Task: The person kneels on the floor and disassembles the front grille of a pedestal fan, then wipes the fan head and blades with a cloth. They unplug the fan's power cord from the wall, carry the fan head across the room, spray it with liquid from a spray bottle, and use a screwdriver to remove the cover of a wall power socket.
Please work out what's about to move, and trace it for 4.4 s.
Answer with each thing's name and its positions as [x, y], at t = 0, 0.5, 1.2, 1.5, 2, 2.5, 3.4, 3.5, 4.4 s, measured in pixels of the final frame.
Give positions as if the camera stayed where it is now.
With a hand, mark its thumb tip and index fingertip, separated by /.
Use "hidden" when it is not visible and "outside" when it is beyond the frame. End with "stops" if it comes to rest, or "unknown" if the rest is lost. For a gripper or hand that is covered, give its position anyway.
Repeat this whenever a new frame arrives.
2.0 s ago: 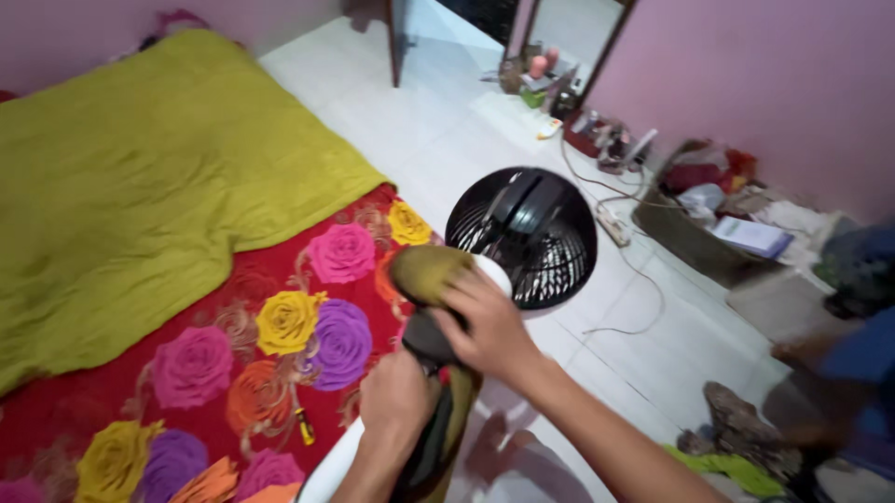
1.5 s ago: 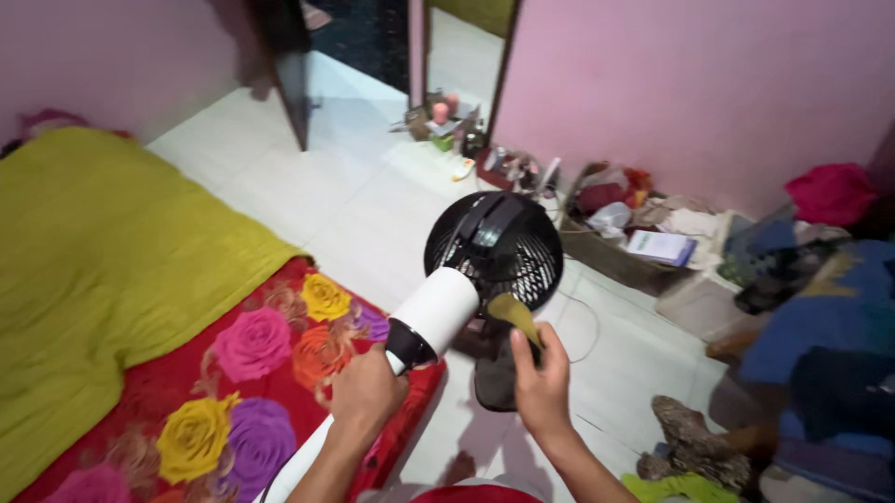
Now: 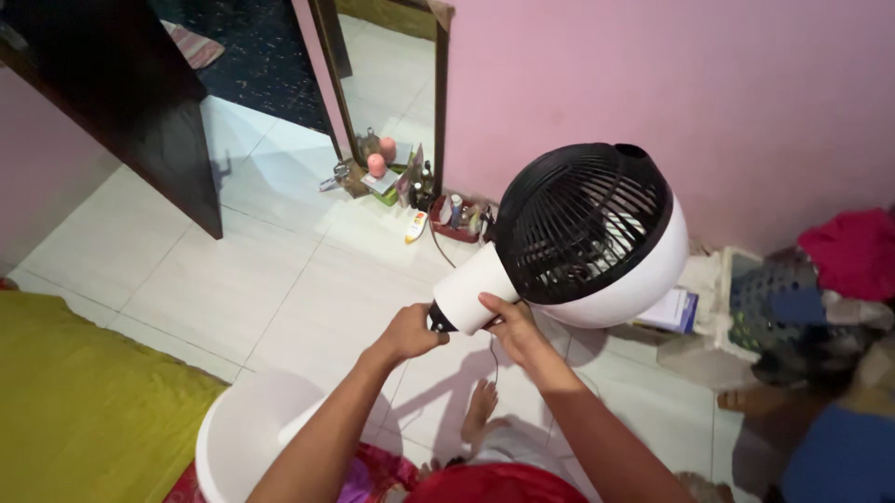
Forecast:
black and white pedestal fan: [559, 251] [552, 249] [493, 288] [475, 297] [405, 298] [341, 287] [360, 300] stops
black fan cord with plug: hidden [382, 288] hidden hidden hidden hidden [427, 354] [413, 351] hidden
left hand: [443, 340]/[439, 324] [458, 229]/[464, 211] [434, 219]/[449, 223] [425, 224]/[439, 228] [372, 235]/[385, 238] [377, 288]/[383, 295] [422, 345]/[417, 350] [407, 343]/[400, 349] [411, 126]/[413, 150]
right hand: [486, 297]/[484, 285] [467, 268]/[465, 262] [420, 288]/[427, 290] [398, 276]/[411, 278] [381, 306]/[396, 301] [453, 300]/[469, 279] [445, 336]/[448, 346] [439, 322]/[435, 335] [470, 274]/[477, 273]

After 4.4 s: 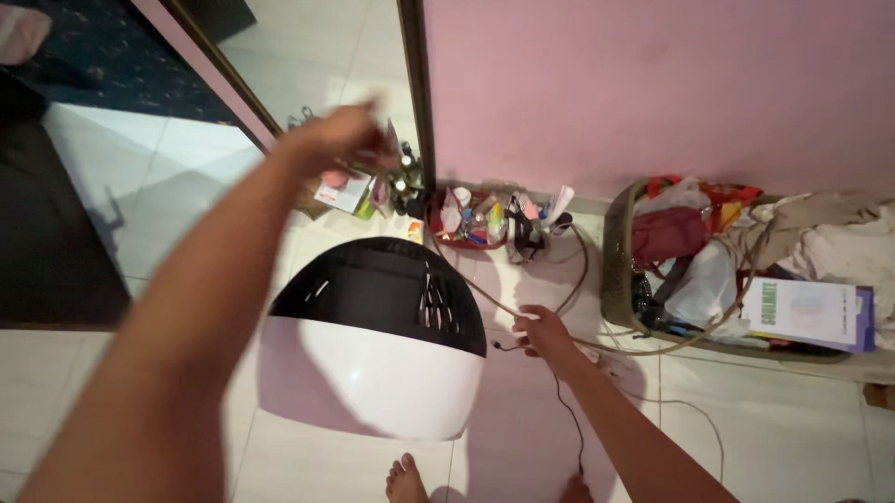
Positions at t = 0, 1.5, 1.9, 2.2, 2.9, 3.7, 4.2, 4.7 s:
black fan cord with plug: hidden [611, 374] [615, 372] [616, 388] [622, 374] [627, 368] [630, 368] [645, 362]
power strip with brown cord and white plug: [594, 352] [594, 352] [594, 352] [594, 352] [594, 352] [604, 364] [608, 364] [612, 357]
left hand: [370, 117]/[385, 157] [617, 390]/[597, 398] [607, 384]/[601, 387] [599, 403]/[593, 406] [588, 385]/[586, 392] [596, 371]/[590, 384] [595, 368]/[586, 376] [610, 356]/[605, 360]
right hand: [517, 320]/[523, 309] [544, 477]/[538, 467] [603, 395]/[618, 383] [606, 395]/[611, 387] [625, 389]/[640, 403] [647, 360]/[647, 367] stops

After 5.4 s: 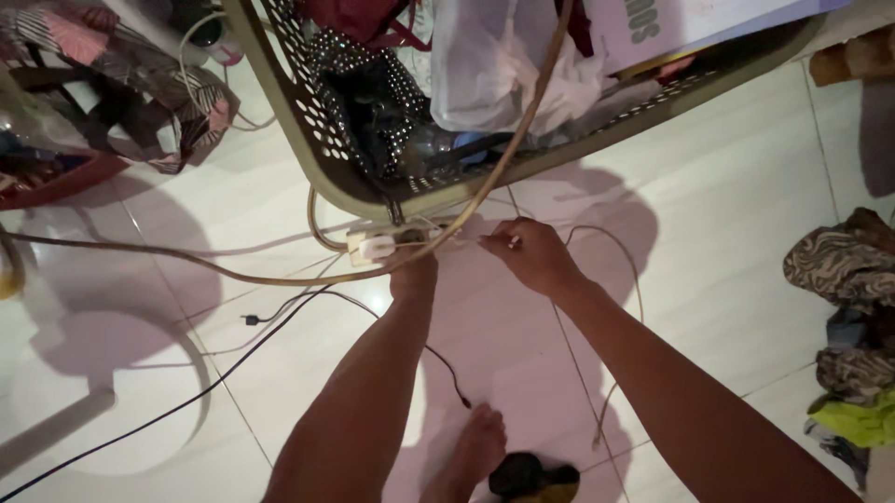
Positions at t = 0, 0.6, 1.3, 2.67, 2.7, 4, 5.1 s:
black fan cord with plug: [406, 251] [400, 270] [384, 274] [384, 274] [384, 274] [384, 274] hidden
power strip with brown cord and white plug: [403, 243] [400, 243] [400, 243] [324, 239] [323, 242] [449, 243] hidden
left hand: [427, 234]/[425, 234] [421, 258]/[418, 244] outside unknown
right hand: [463, 232]/[476, 236] [491, 230]/[493, 216] outside outside/[297, 429] outside/[348, 367] [702, 147]/[686, 112] unknown

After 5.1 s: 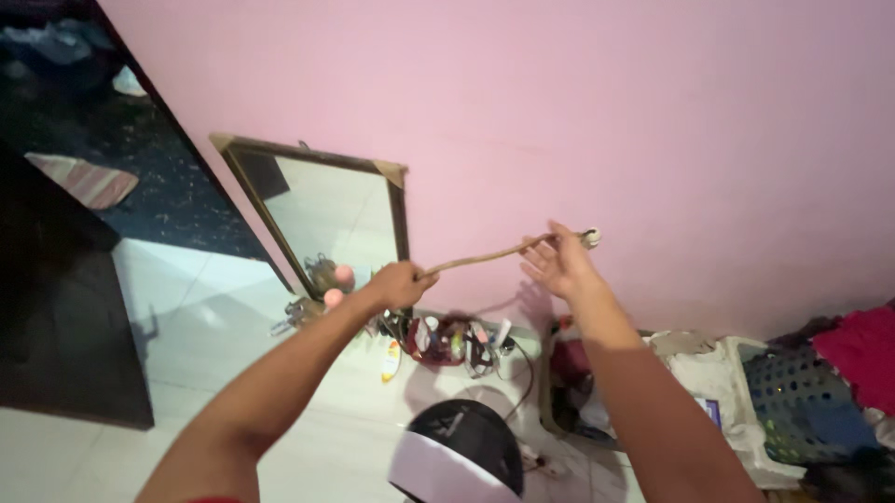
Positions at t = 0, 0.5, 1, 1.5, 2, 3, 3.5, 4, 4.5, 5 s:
black and white pedestal fan: [456, 454] [456, 454] [456, 454] [456, 454] [456, 454] [456, 454] [456, 454] [489, 433] [487, 431] [499, 434]
power strip with brown cord and white plug: [482, 257] [440, 183] [362, 80] outside [432, 34] [408, 244] stops
left hand: [439, 276]/[421, 292] [368, 245]/[380, 237] [296, 20]/[282, 16] outside outside [450, 360]/[461, 345] [398, 457]/[394, 434] [466, 492]/[467, 477] [450, 456]/[462, 457] [456, 468]/[459, 464]
right hand: [551, 225]/[539, 239] [392, 202]/[384, 208] [281, 174]/[288, 173] [354, 38]/[373, 29] [507, 109]/[527, 110] [557, 499]/[574, 492] outside outside outside outside

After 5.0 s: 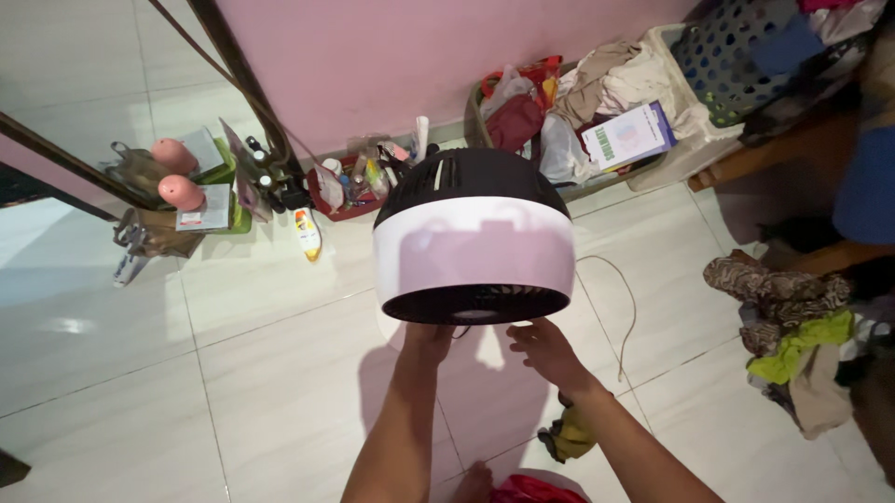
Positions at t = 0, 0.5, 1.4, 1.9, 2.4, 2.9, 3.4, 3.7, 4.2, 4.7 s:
black and white pedestal fan: [473, 240] [476, 243] [448, 183] [441, 207] [445, 236] [446, 245] [426, 261] stops
olive and black cloth: [569, 433] [569, 433] [569, 433] [569, 433] [569, 433] [569, 433] [569, 433] [569, 433] [571, 435] [635, 475]
left hand: [443, 300]/[443, 295] [437, 300]/[442, 294] [353, 145]/[378, 149] [341, 185]/[345, 180] [403, 251]/[348, 212] [381, 264]/[349, 222] [461, 399]/[464, 387] [513, 418]/[511, 417] [528, 403]/[524, 401] outside/[596, 475]
right hand: [517, 332]/[514, 316] [544, 308]/[525, 313] [478, 227]/[537, 166] [466, 253]/[526, 187] [463, 293]/[538, 230] [458, 311]/[540, 250] [503, 382]/[556, 342] [569, 461]/[586, 448] [579, 438]/[579, 421] [599, 499]/[579, 482]

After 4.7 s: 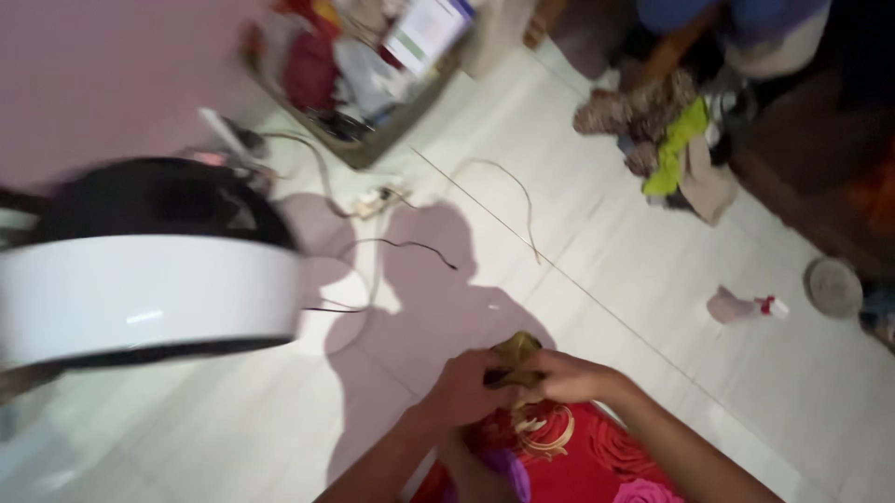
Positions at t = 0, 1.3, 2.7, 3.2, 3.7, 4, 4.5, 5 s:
black and white pedestal fan: [154, 265] [209, 258] [183, 281] [152, 301] [159, 297] [179, 282] [152, 254] [152, 254]
olive and black cloth: [515, 363] [229, 352] [245, 405] [286, 396] [297, 369] [158, 426] outside outside
left hand: [517, 396]/[510, 371] [215, 321]/[245, 313] [273, 337]/[274, 327] [297, 332]/[297, 329] [218, 324]/[222, 320] [280, 344]/[275, 333] [91, 492]/[128, 466] [99, 356]/[117, 349]
right hand: [516, 392]/[498, 385] [165, 227]/[154, 149] [160, 238]/[155, 159] [141, 247]/[135, 166] [168, 245]/[166, 162] [195, 235]/[198, 156] [254, 424]/[221, 330] [235, 344]/[237, 299]

